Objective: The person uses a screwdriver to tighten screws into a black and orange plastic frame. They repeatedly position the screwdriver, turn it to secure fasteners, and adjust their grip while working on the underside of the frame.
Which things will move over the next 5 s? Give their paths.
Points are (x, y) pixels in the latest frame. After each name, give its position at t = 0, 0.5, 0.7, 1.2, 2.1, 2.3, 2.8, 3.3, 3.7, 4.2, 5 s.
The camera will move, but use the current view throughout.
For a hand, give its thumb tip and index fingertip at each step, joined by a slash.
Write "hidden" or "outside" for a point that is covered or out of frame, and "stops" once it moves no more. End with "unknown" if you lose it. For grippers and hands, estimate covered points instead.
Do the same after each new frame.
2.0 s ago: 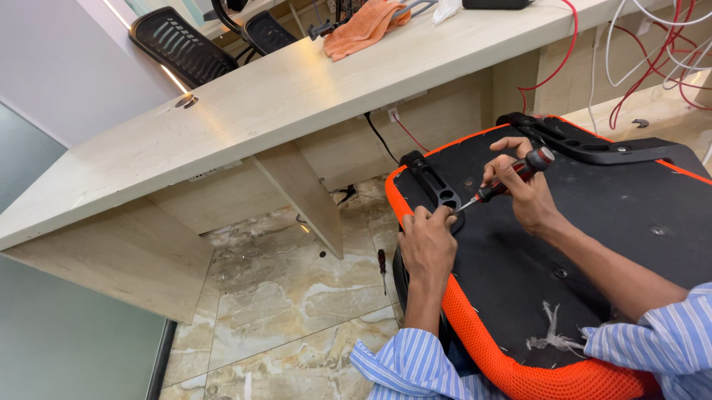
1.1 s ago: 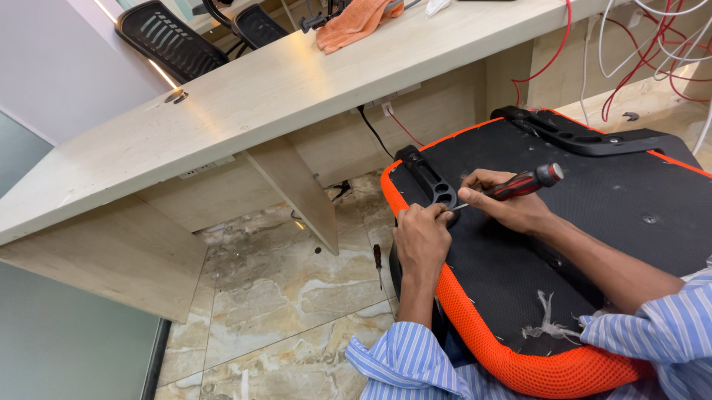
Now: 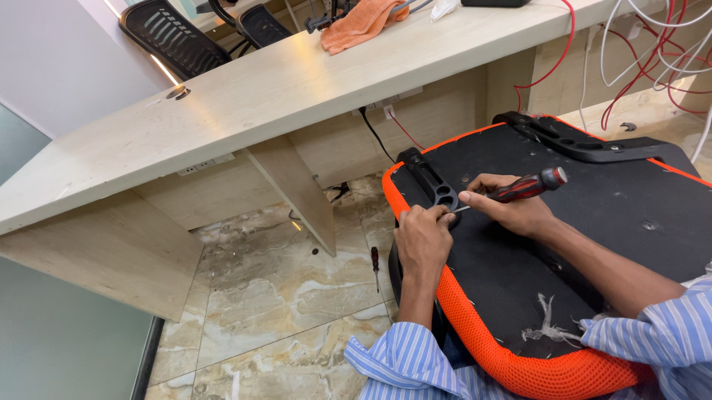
large red and black screwdriver: (514, 191) (508, 197) (502, 197) (491, 182) (470, 149) (474, 147) (460, 153) (459, 152) (451, 145) (435, 142) (442, 150)
black and orange chair seat with armrests: (567, 241) (567, 242) (567, 239) (569, 234) (580, 232) (576, 229) (573, 229) (571, 229) (572, 229) (568, 227) (562, 235)
left hand: (453, 215)/(447, 212) (457, 221)/(443, 211) (452, 220)/(439, 212) (442, 211)/(434, 209) (427, 212)/(428, 193) (423, 211)/(426, 194) (428, 209)/(438, 197) (430, 213)/(441, 201) (439, 204)/(441, 186) (445, 190)/(441, 189) (443, 198)/(444, 199)
right hand: (464, 196)/(470, 200) (459, 203)/(466, 203) (457, 203)/(462, 206) (447, 193)/(453, 166) (459, 170)/(471, 119) (463, 168)/(478, 113) (455, 171)/(462, 126) (455, 172)/(459, 129) (447, 166)/(450, 125) (426, 159)/(418, 119) (423, 157)/(428, 137)

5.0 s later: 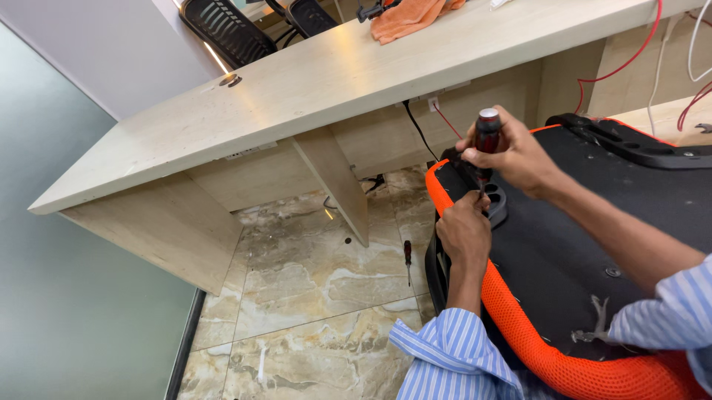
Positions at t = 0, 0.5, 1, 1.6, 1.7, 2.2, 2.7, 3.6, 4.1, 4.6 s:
large red and black screwdriver: (486, 148) (490, 146) (503, 149) (510, 143) (502, 147) (501, 143) (508, 150) (505, 152) (500, 140) (497, 152)
left hand: (481, 198)/(483, 199) (494, 198)/(494, 204) (494, 201)/(500, 208) (498, 206)/(499, 207) (497, 200)/(500, 210) (494, 205)/(494, 205) (500, 196)/(499, 201) (489, 201)/(496, 197) stops
right hand: (465, 153)/(472, 134) (462, 126)/(477, 137) (468, 112)/(483, 125) (479, 101)/(503, 117) (474, 109)/(494, 123) (474, 114)/(491, 139) (502, 115)/(473, 104) (487, 115)/(470, 122) (474, 108)/(492, 140) (469, 121)/(465, 146)

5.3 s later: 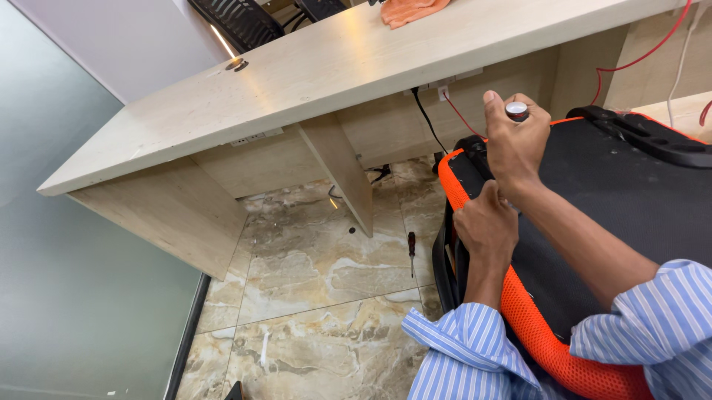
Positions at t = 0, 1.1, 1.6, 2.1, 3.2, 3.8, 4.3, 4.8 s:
large red and black screwdriver: (514, 129) (582, 106) (564, 70) (546, 68) (533, 71) (505, 63) (495, 54) (500, 57)
black and orange chair seat with armrests: (623, 244) (632, 239) (632, 233) (627, 235) (620, 227) (611, 213) (611, 208) (609, 206)
left hand: (501, 191)/(499, 198) (522, 205)/(488, 208) (518, 171)/(497, 185) (493, 141)/(478, 120) (499, 142)/(477, 119) (499, 135)/(485, 116) (486, 119)/(492, 110) (486, 117)/(490, 114)
right hand: (490, 88)/(504, 126) (606, 78)/(602, 85) (559, 55)/(580, 44) (535, 64)/(555, 54) (524, 67)/(541, 59) (481, 76)/(515, 49) (491, 69)/(484, 31) (484, 71)/(496, 40)

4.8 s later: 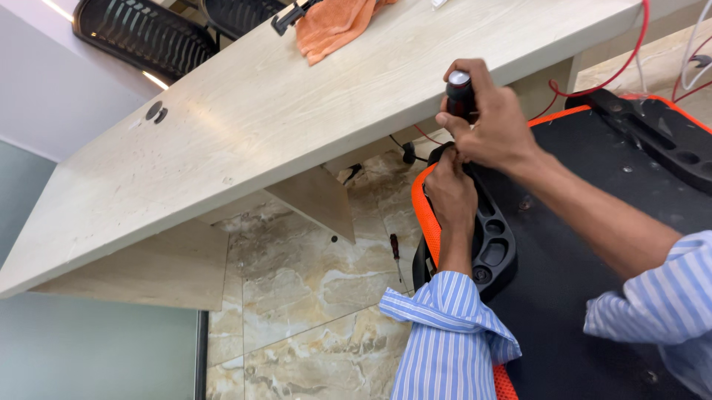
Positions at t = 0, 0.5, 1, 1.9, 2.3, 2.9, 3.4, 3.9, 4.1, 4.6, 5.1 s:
large red and black screwdriver: (459, 100) (446, 107) (444, 117) (445, 122) (442, 106) (455, 120) (458, 102) (453, 119) (442, 125) (475, 89) (449, 120)
black and orange chair seat with armrests: (612, 272) (590, 266) (584, 265) (586, 268) stops
right hand: (442, 118)/(451, 79) (409, 103)/(431, 114) (402, 99)/(428, 110) (410, 110)/(409, 121) (404, 92)/(431, 122) (433, 99)/(406, 97) (420, 75)/(444, 115) (434, 106)/(416, 94) (415, 122)/(423, 140) (444, 53)/(460, 101) (425, 105)/(407, 98)

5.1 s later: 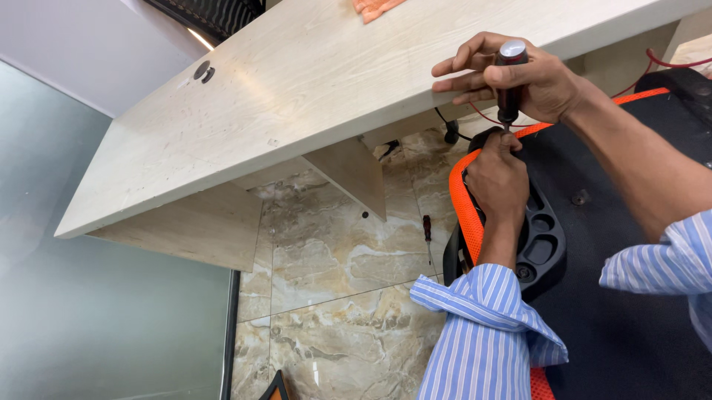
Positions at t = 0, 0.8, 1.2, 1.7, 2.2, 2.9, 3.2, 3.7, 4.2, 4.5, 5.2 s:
large red and black screwdriver: (510, 92) (506, 78) (497, 96) (505, 89) (498, 77) (556, 120) (596, 165) (677, 180) (660, 218) (646, 221) (667, 211)
black and orange chair seat with armrests: (639, 267) (635, 268) (641, 266) (639, 264) (629, 259) (655, 281) (678, 292) (666, 299) (657, 289) (665, 299) (668, 309)
left hand: (506, 134)/(516, 144) (499, 141)/(502, 142) (505, 140)/(511, 139) (504, 138)/(507, 131) (524, 146)/(503, 140) (516, 151)/(509, 145) (571, 195)/(508, 153) (542, 224)/(519, 207) (524, 235)/(498, 210) (527, 247)/(512, 212) (643, 379)/(650, 338)
right hand: (487, 74)/(464, 68) (466, 61)/(486, 90) (451, 89)/(470, 104) (460, 83)/(473, 98) (463, 48)/(481, 94) (520, 105)/(541, 123) (584, 146)/(584, 159) (692, 157)/(662, 172) (647, 208)/(645, 209) (638, 230)/(647, 206) (679, 202)/(675, 190)

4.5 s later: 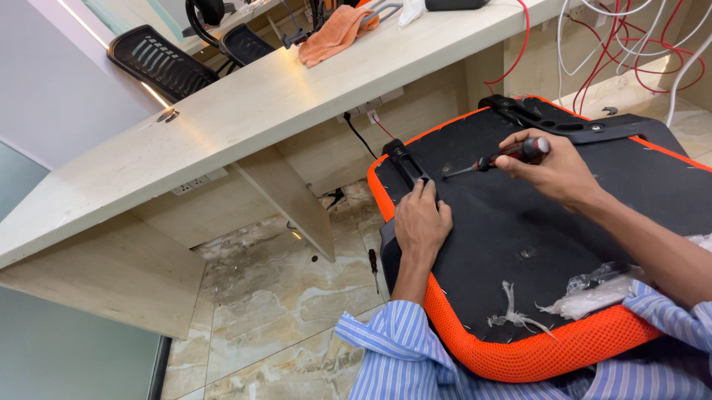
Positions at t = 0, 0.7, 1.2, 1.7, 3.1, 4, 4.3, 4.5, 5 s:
large red and black screwdriver: (503, 158) (515, 154) (549, 166) (530, 177) (517, 179) (501, 181) (503, 183) (503, 183) (500, 188)
black and orange chair seat with armrests: (534, 220) (532, 216) (529, 212) (527, 213) (513, 216) stops
left hand: (441, 202)/(428, 180) (531, 271)/(532, 248) (517, 265)/(516, 242) (494, 269)/(495, 244) (497, 251)/(499, 243) (501, 247)/(497, 243) (503, 251)/(498, 248) (502, 252)/(496, 245) (494, 246)/(491, 239)
right hand: (499, 162)/(502, 151) (516, 142)/(516, 142) (559, 132)/(550, 140) (513, 165)/(538, 154) (499, 197)/(519, 144) (496, 214)/(489, 179) (497, 213)/(492, 179) (499, 214)/(494, 178) (493, 217)/(500, 180)

